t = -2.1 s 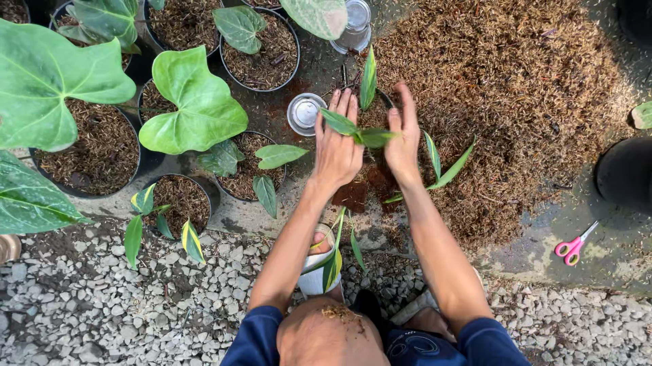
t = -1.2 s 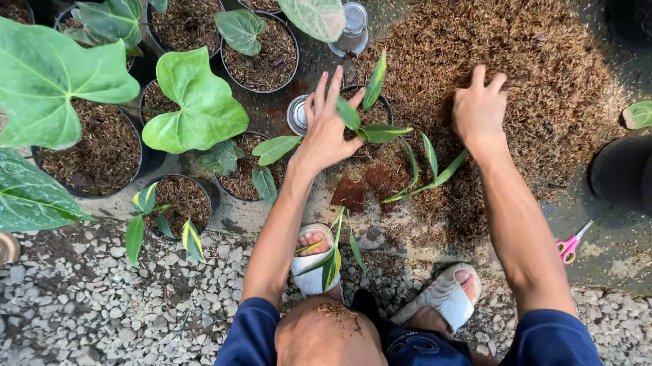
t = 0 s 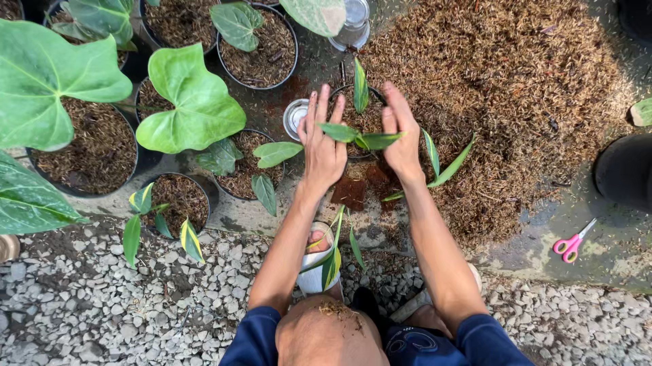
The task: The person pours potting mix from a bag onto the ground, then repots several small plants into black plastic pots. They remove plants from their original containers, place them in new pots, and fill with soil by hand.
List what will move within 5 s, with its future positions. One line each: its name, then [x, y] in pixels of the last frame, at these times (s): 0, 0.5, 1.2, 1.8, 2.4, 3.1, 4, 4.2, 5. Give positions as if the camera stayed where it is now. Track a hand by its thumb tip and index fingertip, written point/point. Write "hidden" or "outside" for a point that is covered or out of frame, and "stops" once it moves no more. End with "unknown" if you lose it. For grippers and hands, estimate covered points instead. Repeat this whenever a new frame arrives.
black plastic pot: [359, 122] [357, 122] [357, 122] [357, 122] [357, 122] [357, 122] [364, 130] [367, 143] outside
small plant with striped leaves: [361, 134] [361, 134] [361, 91] [365, 98] [362, 113] [362, 113] [375, 116] [373, 147] outside
left hand: [345, 126]/[347, 98] [342, 152]/[343, 129] [364, 110]/[360, 94] [369, 119]/[361, 111] [333, 126]/[317, 102] [351, 151]/[348, 126] [353, 184]/[341, 163] [332, 180]/[318, 154] outside
right hand: [387, 107]/[386, 84] [390, 145]/[382, 122] [409, 121]/[400, 114] [346, 165]/[337, 150] [391, 109]/[389, 85] [382, 139]/[381, 113] [397, 142]/[389, 139] [403, 159]/[395, 158] [348, 172]/[338, 156]

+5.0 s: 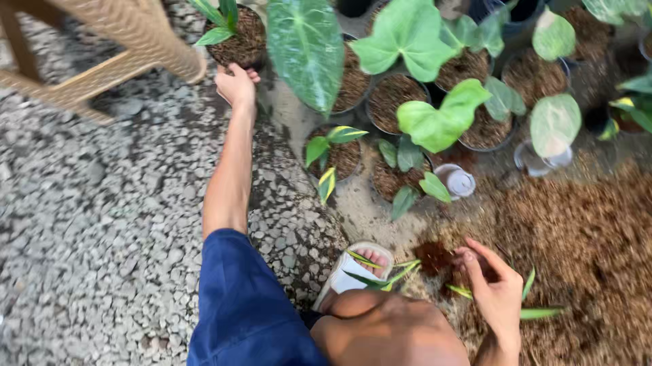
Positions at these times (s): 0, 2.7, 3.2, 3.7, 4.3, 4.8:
right hand: [467, 255]/[467, 238] [461, 285]/[471, 269] [455, 284]/[467, 269] [510, 237]/[518, 217] [506, 242]/[523, 222] [448, 326]/[449, 325]

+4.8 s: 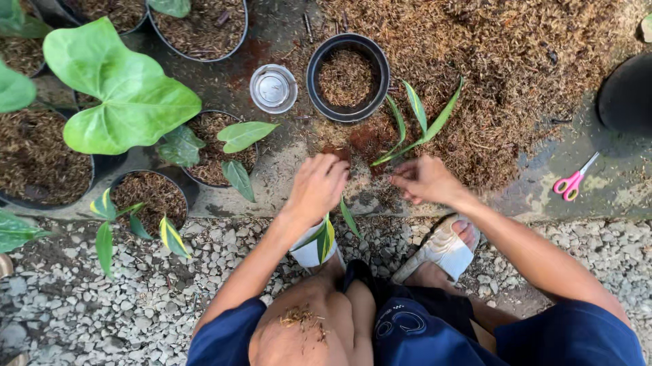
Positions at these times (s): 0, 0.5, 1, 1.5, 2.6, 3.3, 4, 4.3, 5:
plant cutting with long striped leaves: [421, 132] [427, 132] [313, 63] [319, 93] [334, 65] [315, 52] [344, 106] [342, 93] [337, 76]
left hand: [343, 179]/[345, 164] [401, 165]/[398, 155] [340, 93]/[332, 84] [346, 97]/[339, 85] [347, 93]/[340, 75] [340, 75]/[329, 65] [352, 106]/[354, 95] [348, 107]/[350, 97] [349, 92]/[345, 78]
right hand: [394, 182]/[397, 176] [446, 199]/[459, 186] [501, 84]/[510, 47] [368, 71]/[358, 38] [413, 69]/[398, 33] [389, 83]/[384, 55] [370, 65]/[347, 40] [372, 30]/[359, 18] [408, 74]/[401, 56]

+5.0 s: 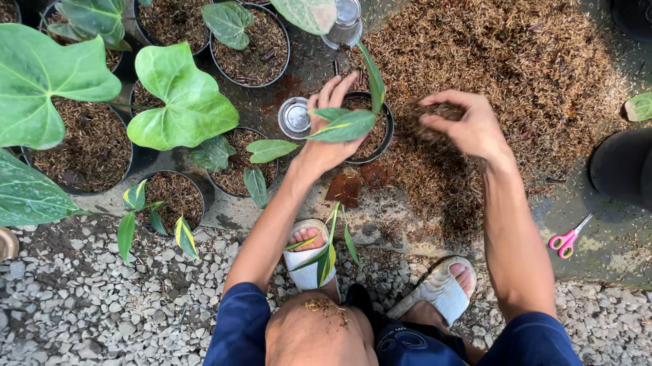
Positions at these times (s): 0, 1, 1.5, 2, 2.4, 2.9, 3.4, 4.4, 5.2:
plant cutting with long striped leaves: [359, 117] [361, 126] [362, 134] [339, 126] [352, 127] [354, 112] [352, 110] [360, 110] [363, 103]
left hand: [367, 132]/[365, 120] [380, 143]/[374, 121] [378, 142]/[362, 112] [368, 128]/[357, 98] [370, 135]/[368, 101] [380, 124]/[377, 110] [381, 120]/[374, 111] [337, 120]/[326, 91] [337, 124]/[337, 111]
right hand: [420, 123]/[416, 107] [449, 122]/[438, 110] [387, 101]/[374, 84] [414, 119]/[410, 99] [387, 121]/[371, 112] [426, 143]/[416, 124] [379, 147]/[368, 131] [411, 97]/[409, 77] [382, 116]/[372, 103]

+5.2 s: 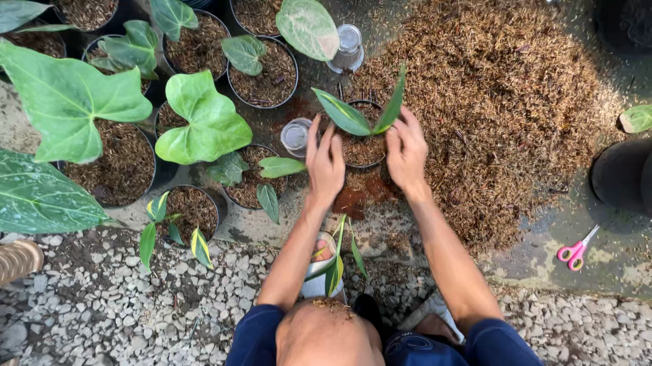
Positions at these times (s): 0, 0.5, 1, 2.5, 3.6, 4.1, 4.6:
left hand: [343, 142]/[342, 130] [348, 170]/[348, 153] [371, 139]/[339, 112] [345, 125]/[331, 101] [353, 155]/[346, 151] [350, 173]/[344, 170] [355, 153]/[337, 129]
right hand: [385, 134]/[376, 122] [384, 164]/[377, 148] [397, 136]/[396, 116] [399, 108]/[398, 90] [403, 153]/[399, 142] [373, 174]/[359, 159] [393, 140]/[407, 120]

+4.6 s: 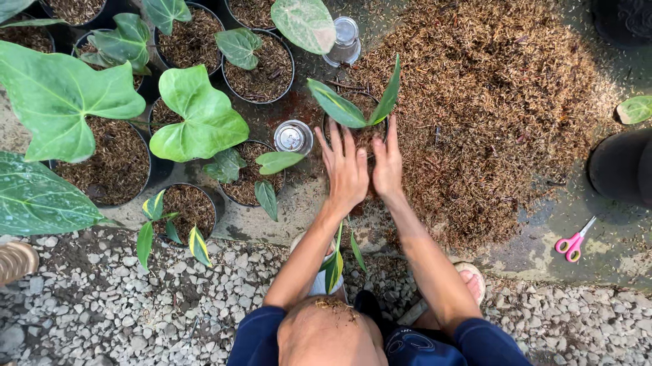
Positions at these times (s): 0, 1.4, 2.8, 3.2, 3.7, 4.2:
black plastic pot: [358, 128] [384, 104] outside stops
plant cutting with long striped leaves: [363, 114] [409, 76] outside outside outside hidden
left hand: [353, 148]/[334, 124] [341, 146]/[336, 129] [270, 1]/outside outside unknown
right hand: [391, 134]/[405, 114] [414, 117]/[401, 118] [394, 178]/[392, 163] [393, 183]/[390, 170] [394, 185]/[391, 168] [385, 197]/[369, 165]

